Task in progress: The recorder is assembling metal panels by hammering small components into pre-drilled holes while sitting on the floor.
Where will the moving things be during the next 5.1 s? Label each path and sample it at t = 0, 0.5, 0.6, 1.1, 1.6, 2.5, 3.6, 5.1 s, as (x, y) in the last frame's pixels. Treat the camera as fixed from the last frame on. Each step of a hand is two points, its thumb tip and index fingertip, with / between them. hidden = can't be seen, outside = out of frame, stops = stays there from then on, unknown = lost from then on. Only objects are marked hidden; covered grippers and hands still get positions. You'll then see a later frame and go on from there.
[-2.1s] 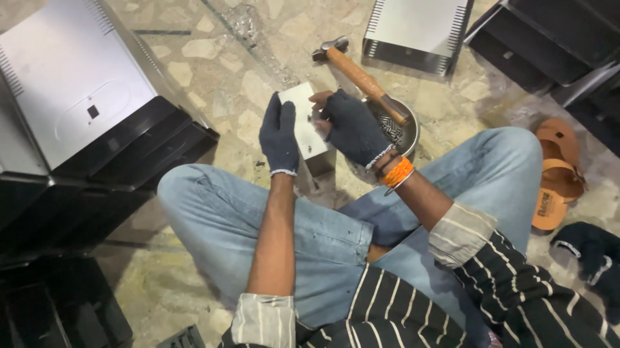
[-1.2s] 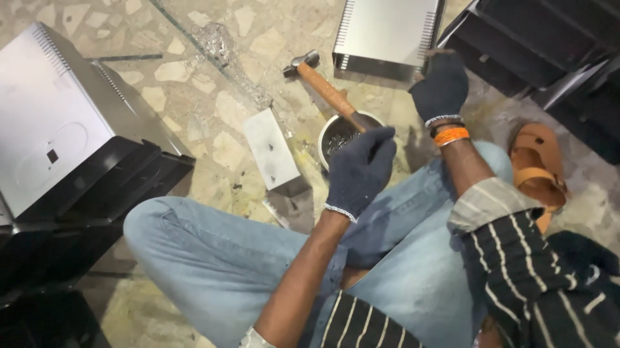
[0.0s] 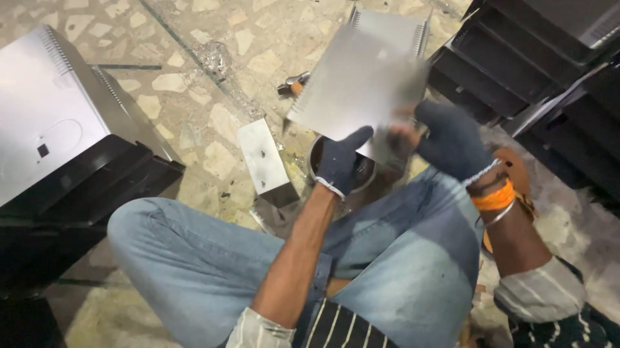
silver vented metal panel: (356, 89) (349, 69) (340, 72) (207, 113) (245, 136) (246, 141) (244, 136) (242, 132)
left hand: (366, 130)/(368, 128) (265, 78)/(246, 60) (227, 57)/(160, 38) (160, 158)/(168, 150) (198, 166)/(199, 145) (213, 157)/(207, 142) (212, 154)/(210, 142) (214, 159)/(212, 147)
right hand: (393, 131)/(396, 112) (445, 76)/(431, 74) (441, 73)/(419, 69) (297, 171)/(293, 142) (303, 177)/(311, 136) (296, 169)/(299, 138) (298, 162)/(301, 133) (299, 159)/(305, 133)

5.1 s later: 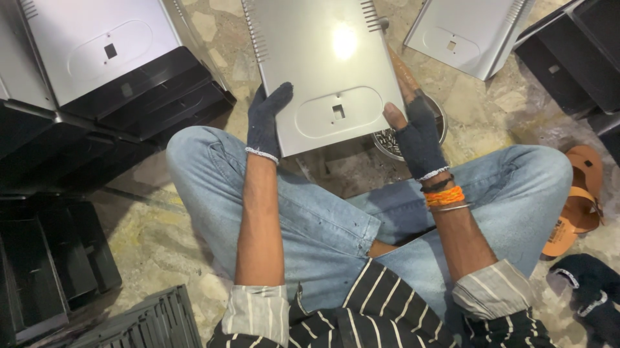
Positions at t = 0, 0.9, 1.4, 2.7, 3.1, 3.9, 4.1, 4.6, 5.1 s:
silver vented metal panel: (325, 66) (321, 60) (319, 60) (314, 64) (316, 72) (313, 77) (315, 80) (316, 76) (309, 76)
wooden-handled hammer: (403, 75) (395, 55) (443, 102) (387, 122) (372, 154) (461, 186) (417, 135) (447, 183) (464, 94)
right hand: (387, 107)/(397, 80) (394, 86)/(409, 82) (411, 139)/(424, 132) (368, 151)/(385, 141) (361, 179)/(377, 173) (396, 163)/(416, 147) (388, 177)/(402, 173) (362, 163)/(380, 153) (386, 117)/(400, 110)

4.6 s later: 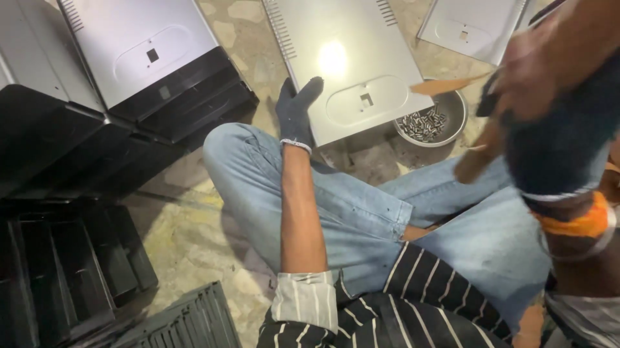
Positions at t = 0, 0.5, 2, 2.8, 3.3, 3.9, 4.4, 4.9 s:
silver vented metal panel: (346, 60) (340, 60) (343, 46) outside outside (121, 25) (114, 20) (128, 38)
wooden-handled hammer: (489, 145) (510, 49) (404, 56) stops
left hand: (318, 81)/(312, 73) (313, 82)/(308, 71) (312, 80)/(307, 69) (285, 79)/(298, 64) (139, 113)/(142, 91) (141, 103)/(153, 93) (145, 82)/(178, 92) (224, 65)/(234, 69)
right hand: (407, 129)/(421, 121) (444, 68)/(452, 65) (405, 74)/(410, 62) (338, 73)/(340, 53) outside (160, 103)/(117, 75) (200, 10)/(212, 8) (240, 9)/(243, 8)

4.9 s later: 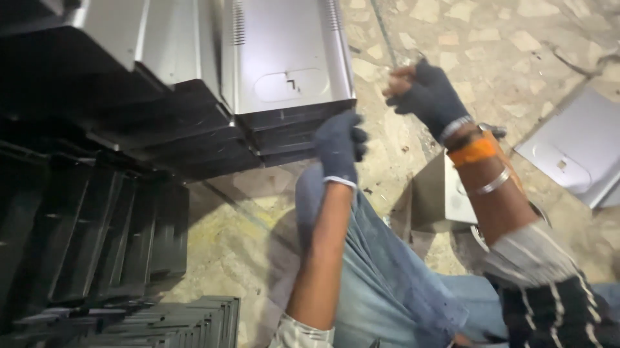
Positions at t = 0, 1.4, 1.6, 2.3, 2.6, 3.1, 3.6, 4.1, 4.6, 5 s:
silver vented metal panel: (576, 147) (576, 147) (576, 147) (576, 147) (576, 147) (576, 147) (576, 147) (576, 147) (576, 147) (593, 133)
small metal pin: hidden hidden hidden (469, 208) (450, 207) stops
small metal pin: hidden hidden hidden hidden hidden (468, 179) (463, 177) (456, 178) (435, 176) (435, 176)
left hand: (352, 114)/(359, 120) (431, 155)/(429, 151) (429, 155)/(428, 151) (433, 153)/(429, 146) (434, 152)/(430, 146) (440, 147)/(438, 138) (445, 143)/(444, 136) (444, 137)/(443, 129) (609, 194)/(613, 183) (618, 235)/(616, 224)
right hand: (394, 78)/(391, 76) (510, 225)/(512, 221) (543, 210)/(548, 212) (470, 213)/(470, 210) (498, 204)/(501, 198) (489, 179)/(494, 181) (487, 186)/(484, 174) (484, 184)/(484, 178) (594, 187)/(604, 194) (604, 183)/outside

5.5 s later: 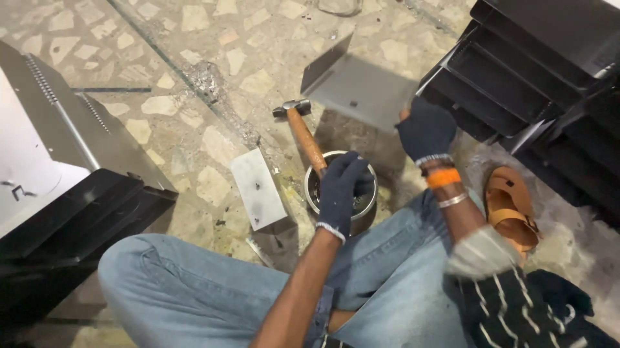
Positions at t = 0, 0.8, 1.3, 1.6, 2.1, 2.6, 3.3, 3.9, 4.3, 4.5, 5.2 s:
silver vented metal panel: (360, 87) (338, 159) (443, 184) (416, 140) (240, 158) (231, 174) (236, 179) (236, 182) (235, 178) (232, 176) (230, 174)
left hand: (361, 163)/(362, 158) (309, 153)/(302, 142) (336, 195)/(349, 171) (337, 222)/(360, 236) (109, 154)/(174, 136) (198, 195)/(199, 172) stops
right hand: (406, 109)/(414, 115) (405, 195)/(419, 212) (365, 191)/(349, 162) (359, 173)/(328, 143) (322, 152)/(304, 146) (301, 195)/(296, 160) (296, 192)/(297, 161) (297, 191)/(297, 159) (296, 188)/(297, 157) (294, 186)/(293, 157) (295, 183)/(295, 157)

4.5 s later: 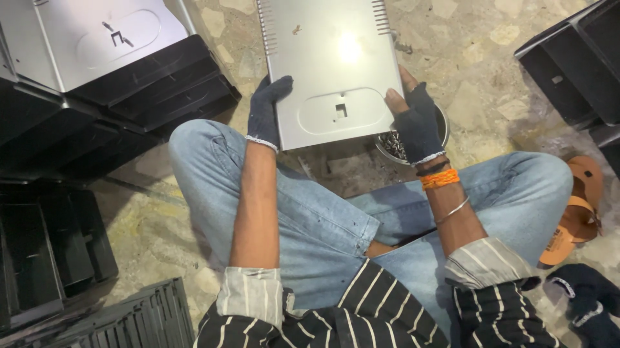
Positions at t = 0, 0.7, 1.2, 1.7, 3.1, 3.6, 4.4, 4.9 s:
silver vented metal panel: (331, 68) (330, 65) (329, 62) (327, 54) (320, 58) (323, 64) (328, 67) (330, 66)
wooden-handled hammer: (403, 56) (403, 56) (400, 50) (417, 28) (280, 172) hidden (437, 170) (414, 255)
right hand: (389, 94)/(394, 66) (390, 92)/(396, 67) (409, 104)/(415, 93) (421, 90)/(414, 81) (377, 176)/(403, 150) (385, 163)/(407, 141) (417, 168)/(429, 152) (441, 136)/(466, 118)

